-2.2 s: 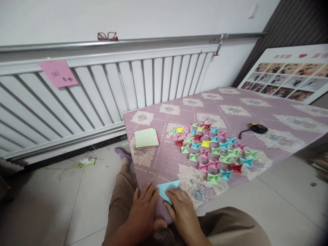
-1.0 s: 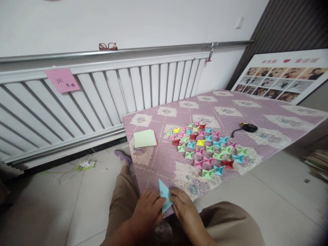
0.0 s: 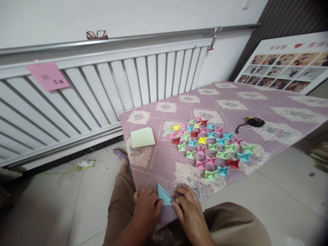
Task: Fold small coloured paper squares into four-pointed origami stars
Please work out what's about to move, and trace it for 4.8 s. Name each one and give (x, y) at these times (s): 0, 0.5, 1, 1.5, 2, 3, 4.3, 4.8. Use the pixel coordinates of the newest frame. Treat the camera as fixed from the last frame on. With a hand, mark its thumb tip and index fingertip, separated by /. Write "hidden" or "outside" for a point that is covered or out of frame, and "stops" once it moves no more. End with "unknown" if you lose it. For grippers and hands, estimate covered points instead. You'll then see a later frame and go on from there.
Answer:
left hand: (159, 199)/(158, 204) (160, 198)/(157, 204) (159, 199)/(157, 203) (161, 198)/(165, 192) (162, 202)/(164, 190) (161, 226)/(165, 196) (159, 227)/(156, 185) (156, 208)/(163, 197)
right hand: (175, 201)/(175, 204) (174, 197)/(177, 203) (174, 196)/(177, 203) (173, 196)/(177, 202) (177, 195)/(176, 197) (171, 221)/(164, 200) (171, 205)/(168, 195) (174, 210)/(172, 210)

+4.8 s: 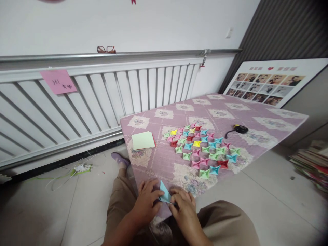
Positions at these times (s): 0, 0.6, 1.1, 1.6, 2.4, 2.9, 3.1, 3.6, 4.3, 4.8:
light blue origami paper: (165, 193) (171, 193) (167, 197) (167, 210) (169, 226) (168, 229) (169, 231) (168, 231) (167, 230) (166, 228)
left hand: (157, 204)/(164, 194) (165, 202)/(165, 193) (167, 202)/(166, 204) (166, 212)/(163, 217) (165, 218)/(167, 219) (164, 222)/(166, 220) (164, 222)/(166, 223) (163, 225)/(166, 223) stops
right hand: (173, 204)/(172, 204) (173, 196)/(173, 199) (166, 207)/(165, 211) (178, 205)/(176, 211) (174, 224)/(171, 224) (174, 226)/(171, 225) (173, 226)/(171, 226) (173, 226)/(170, 226) (169, 223)/(168, 226) (169, 218)/(168, 223)

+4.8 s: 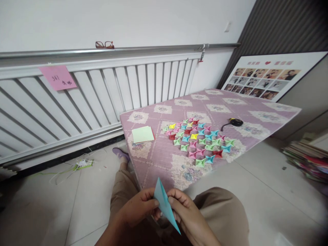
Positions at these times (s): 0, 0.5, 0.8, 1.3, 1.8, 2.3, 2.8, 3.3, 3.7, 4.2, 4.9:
light blue origami paper: (165, 204) (165, 201) (165, 204) (166, 204) (166, 205) (163, 203) (162, 203) (159, 202) (160, 203) (170, 201) (176, 203)
left hand: (160, 202)/(163, 202) (163, 199)/(164, 200) (163, 199)/(165, 197) (167, 198)/(170, 190) (162, 195)/(169, 189) (160, 193)/(166, 187) (162, 191)/(167, 189) (161, 187)/(168, 196) (163, 188)/(167, 201) (172, 213)/(177, 201) (168, 210)/(175, 207)
right hand: (167, 195)/(167, 200) (170, 196)/(169, 202) (167, 207)/(160, 201) (168, 207)/(160, 196) (167, 208)/(160, 197) (169, 199)/(164, 200) (170, 220)/(159, 199) (174, 204)/(162, 197) (163, 206)/(163, 211) (178, 210)/(167, 207) (172, 209)/(168, 207)

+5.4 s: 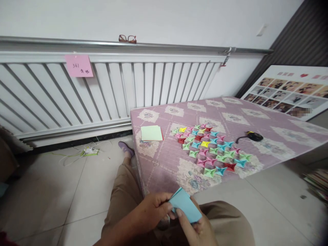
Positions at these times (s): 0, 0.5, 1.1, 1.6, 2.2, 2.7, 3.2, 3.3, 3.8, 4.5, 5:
light blue origami paper: (185, 206) (182, 203) (182, 198) (182, 192) (184, 189) (183, 189) (181, 188) stops
left hand: (175, 207)/(183, 207) (175, 207)/(175, 218) (175, 201)/(176, 215) (177, 195)/(176, 205) (181, 193)/(177, 202) (181, 194)/(177, 202) (180, 193)/(176, 201) (179, 193)/(175, 201) (178, 192)/(176, 202) (177, 191)/(176, 198) (173, 180)/(169, 186)
right hand: (178, 210)/(176, 207) (177, 209)/(177, 216) (182, 198)/(181, 192) (184, 187)/(179, 190) (191, 182)/(185, 190) (190, 182)/(185, 189) (188, 181)/(183, 187) (188, 181)/(183, 187) (187, 182)/(186, 187) (185, 180)/(184, 188) (184, 181)/(182, 189)

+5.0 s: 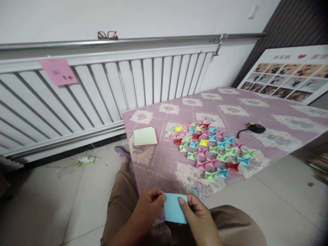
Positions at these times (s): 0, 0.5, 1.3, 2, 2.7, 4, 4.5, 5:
light blue origami paper: (175, 208) (170, 195) (167, 190) (165, 200) (164, 192) (165, 198) stops
left hand: (167, 195)/(164, 202) (163, 187)/(160, 192) (164, 201)/(163, 191) (160, 197)/(160, 190) (157, 185)/(155, 190) (158, 191)/(155, 198) stops
right hand: (179, 197)/(179, 205) (173, 186)/(174, 192) (170, 180)/(171, 186) (166, 187)/(169, 195) (163, 198)/(162, 190) (176, 194)/(176, 205) (180, 192)/(178, 204) (165, 197)/(164, 194)

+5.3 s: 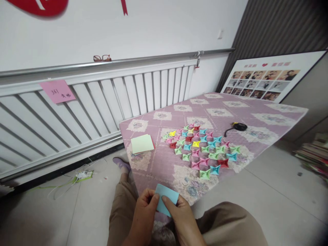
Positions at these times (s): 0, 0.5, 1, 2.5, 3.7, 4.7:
light blue origami paper: (166, 200) (166, 203) (162, 199) (167, 187) (163, 183) (165, 184)
left hand: (159, 194)/(159, 200) (162, 192)/(161, 194) (156, 187)/(153, 194) (163, 174)/(163, 176) (171, 218)/(171, 197) (171, 223)/(170, 194)
right hand: (162, 194)/(162, 195) (162, 196)/(162, 195) (160, 198)/(159, 200) (166, 202)/(162, 192) (164, 201)/(159, 183) (167, 183)/(165, 177)

